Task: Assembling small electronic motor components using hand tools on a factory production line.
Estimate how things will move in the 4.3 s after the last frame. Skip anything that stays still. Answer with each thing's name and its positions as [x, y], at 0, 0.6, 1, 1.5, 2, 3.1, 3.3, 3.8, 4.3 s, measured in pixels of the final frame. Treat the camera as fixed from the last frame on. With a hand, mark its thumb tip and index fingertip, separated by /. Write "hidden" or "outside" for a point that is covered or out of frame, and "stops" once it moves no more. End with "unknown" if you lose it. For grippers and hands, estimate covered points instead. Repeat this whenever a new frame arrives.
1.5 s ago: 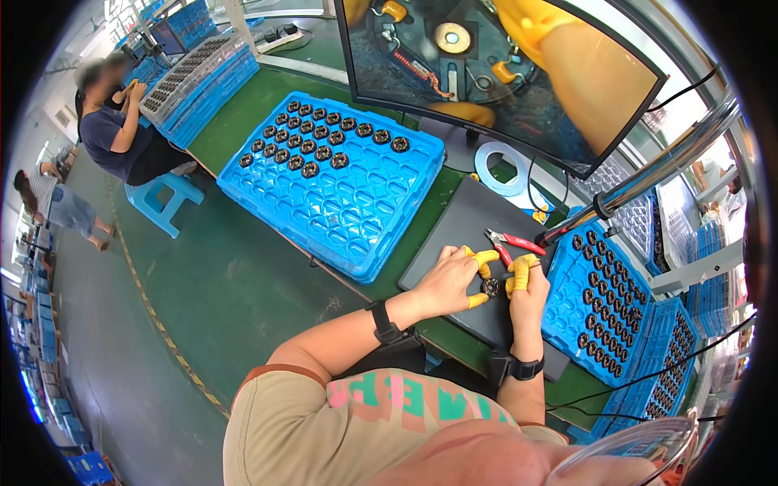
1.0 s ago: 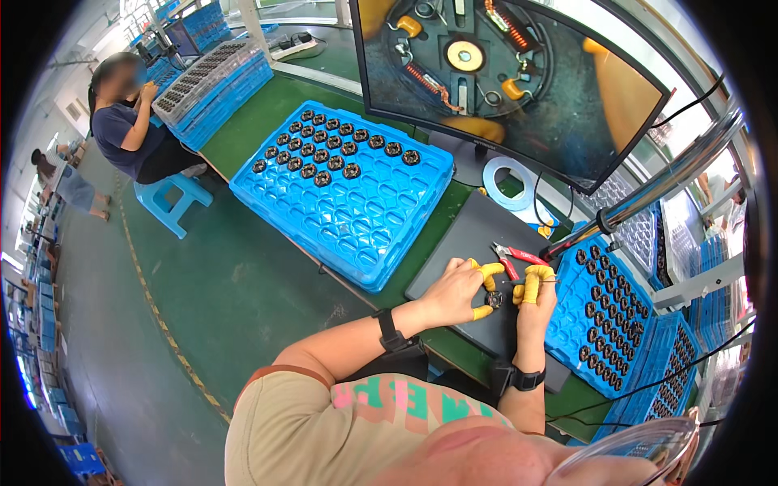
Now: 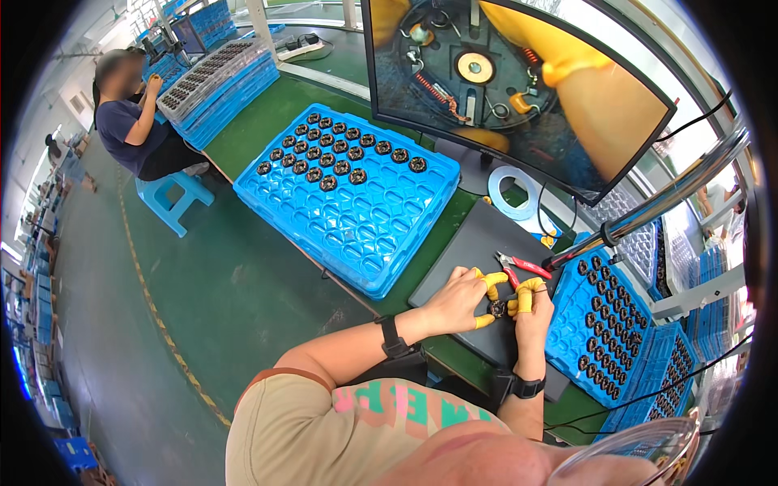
left hand: [489, 319]/[495, 292] [490, 319]/[502, 282] [490, 318]/[504, 279] stops
right hand: [522, 288]/[519, 289] [520, 290]/[520, 288] [519, 289]/[519, 288] [523, 288]/[522, 289] [524, 289]/[523, 291] [540, 284]/[535, 282] stops

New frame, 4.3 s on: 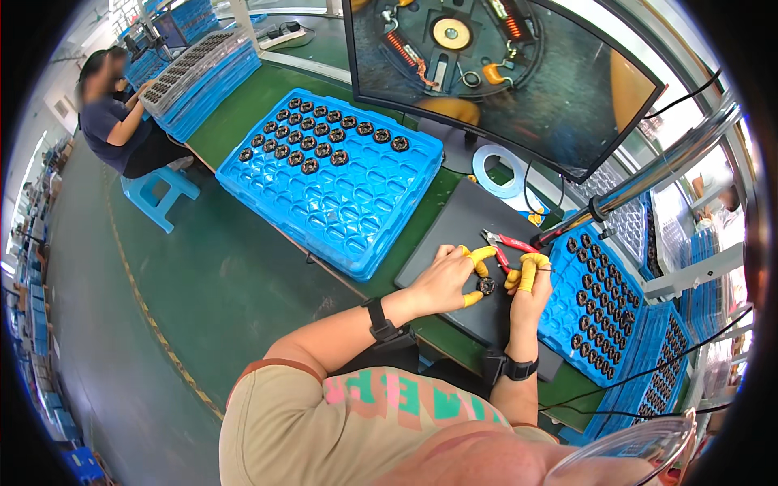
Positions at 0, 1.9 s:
round black motor end cap: [485, 286] [470, 331]
thin metal pick tool: [542, 269] [502, 346]
left hand: [478, 295]/[493, 253] [464, 346]/[478, 318]
right hand: [528, 261]/[523, 259] [484, 337]/[490, 324]

